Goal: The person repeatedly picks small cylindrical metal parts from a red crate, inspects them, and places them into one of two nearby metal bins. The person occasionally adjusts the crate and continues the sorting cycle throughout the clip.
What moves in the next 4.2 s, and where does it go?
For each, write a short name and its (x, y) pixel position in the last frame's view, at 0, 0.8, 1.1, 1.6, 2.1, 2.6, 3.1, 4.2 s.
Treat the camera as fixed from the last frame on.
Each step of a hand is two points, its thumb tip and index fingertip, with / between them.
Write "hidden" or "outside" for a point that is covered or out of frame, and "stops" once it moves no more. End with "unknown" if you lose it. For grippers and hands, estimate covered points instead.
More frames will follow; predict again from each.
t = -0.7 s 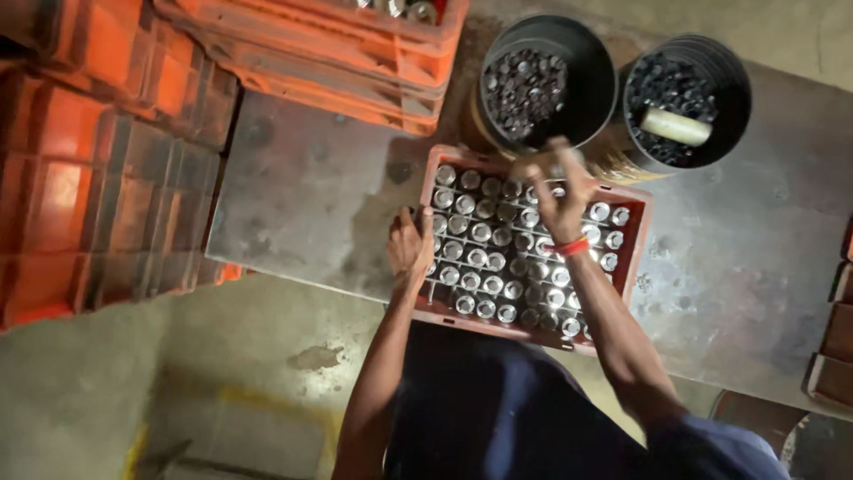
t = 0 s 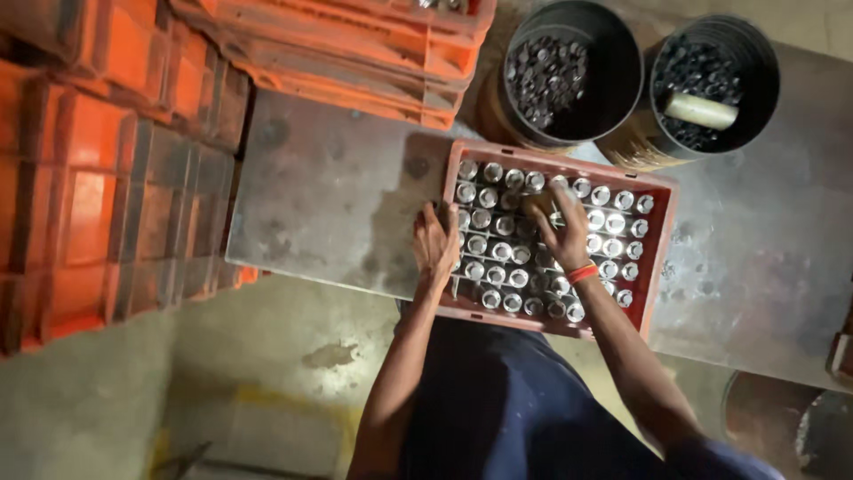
brown cylindrical tapping tool: (545, 203) (512, 261) (536, 259) (533, 282) (542, 312) (521, 256) (486, 223) (480, 184)
left hand: (454, 207)/(434, 206) (454, 207)/(438, 212) (455, 206)/(439, 210) (454, 206)/(442, 213) (446, 245)/(424, 232) (439, 252)/(424, 240) stops
right hand: (550, 203)/(569, 180) (521, 260)/(533, 245) (535, 270)/(551, 244) (534, 284)/(555, 268) (528, 318)/(552, 308) (504, 267)/(524, 248) (477, 237)/(492, 207) (475, 186)/(476, 171)

